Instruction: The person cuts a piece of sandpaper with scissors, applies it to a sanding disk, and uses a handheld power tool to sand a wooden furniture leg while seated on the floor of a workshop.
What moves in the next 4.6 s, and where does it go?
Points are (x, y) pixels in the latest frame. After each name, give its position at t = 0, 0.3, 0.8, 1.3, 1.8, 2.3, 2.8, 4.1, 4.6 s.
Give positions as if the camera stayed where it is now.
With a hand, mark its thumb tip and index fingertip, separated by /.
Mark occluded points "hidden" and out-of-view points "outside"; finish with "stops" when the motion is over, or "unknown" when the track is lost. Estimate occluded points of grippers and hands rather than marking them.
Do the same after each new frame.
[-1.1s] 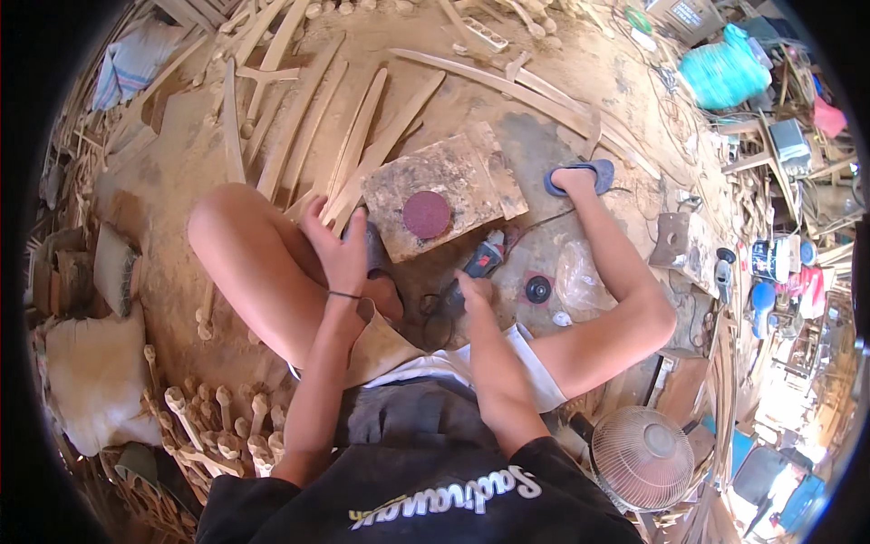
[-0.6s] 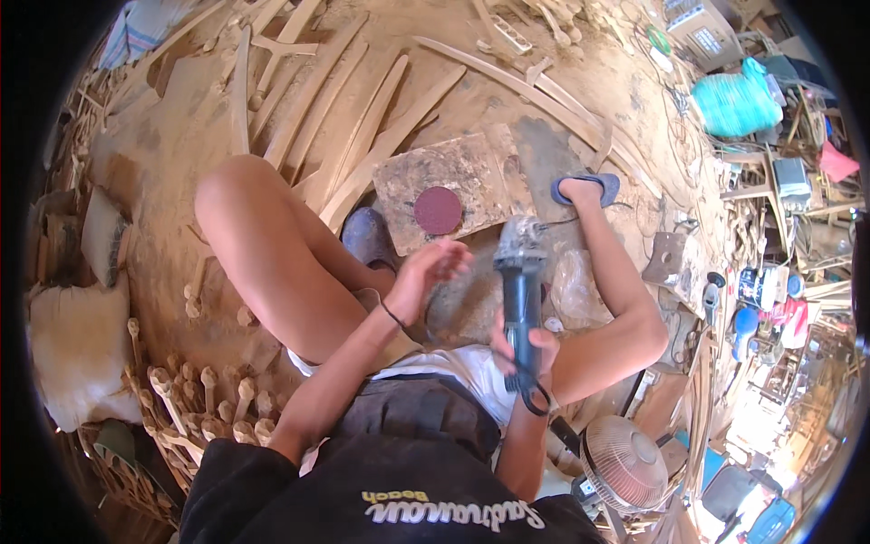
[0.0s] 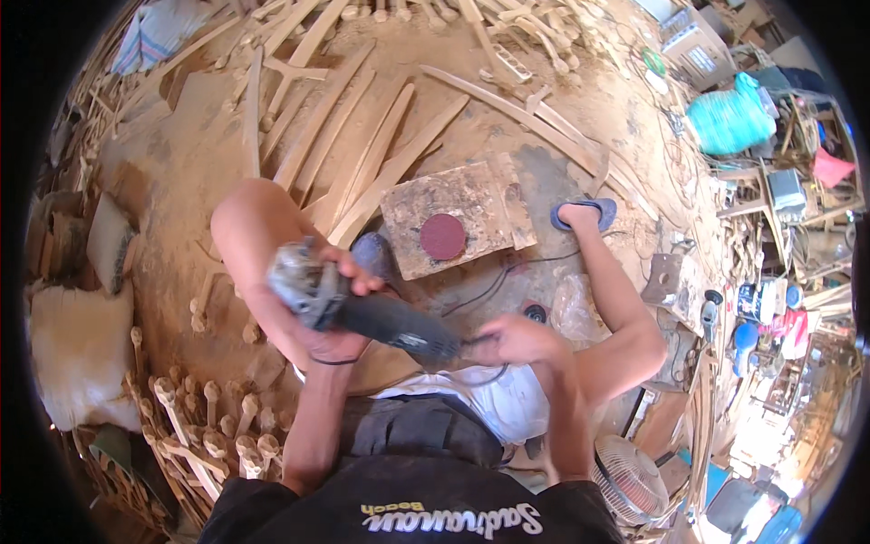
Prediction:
angle grinder: (353, 311) (311, 321) (341, 310) (402, 278) (389, 284) (434, 359) (428, 357) (437, 381) (447, 387)
sanding disc with maroon sandpaper: (442, 237) (442, 237) (443, 234) (534, 315) (559, 337) (505, 332) (502, 322) (521, 364) (519, 386)
left hand: (248, 293)/(334, 255) (191, 302)/(295, 255) (289, 276)/(356, 280) (375, 251)/(412, 272) (375, 245)/(413, 273) (418, 316)/(458, 324) (418, 305)/(453, 316) (470, 356)/(498, 344) (461, 387)/(481, 369)
right hand: (483, 362)/(485, 347) (538, 308)/(536, 272) (422, 256)/(444, 211) (501, 349)/(508, 263) (557, 333)/(512, 369) (593, 334)/(519, 338) (556, 369)/(526, 287) (537, 370)/(494, 329) (529, 402)/(493, 348)

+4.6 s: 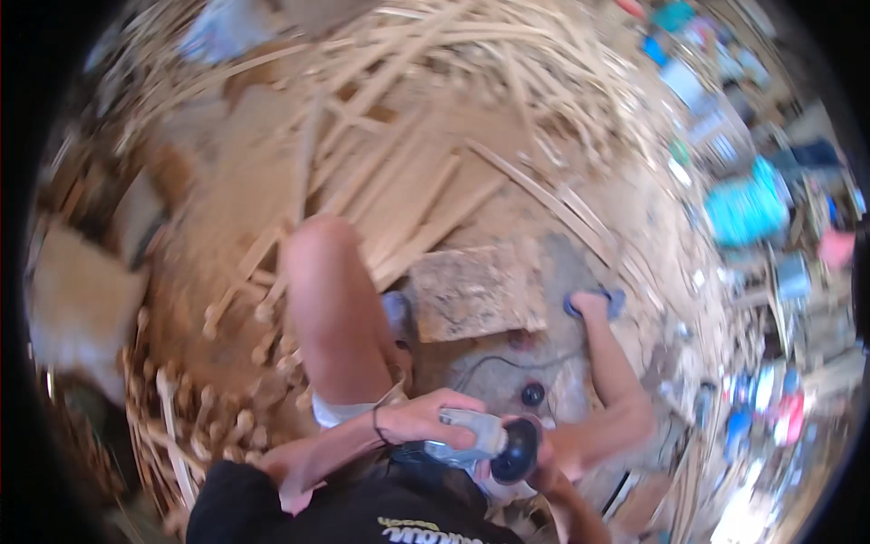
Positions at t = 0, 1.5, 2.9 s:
angle grinder: (453, 443) (438, 450) (403, 430)
sanding disc with maroon sandpaper: (517, 450) (478, 448) (456, 442)
left hand: (467, 444)/(484, 432) (443, 418)/(461, 416) (386, 401)/(429, 402)
right hand: (523, 465)/(496, 416) (451, 482)/(487, 422) (474, 447)/(480, 418)

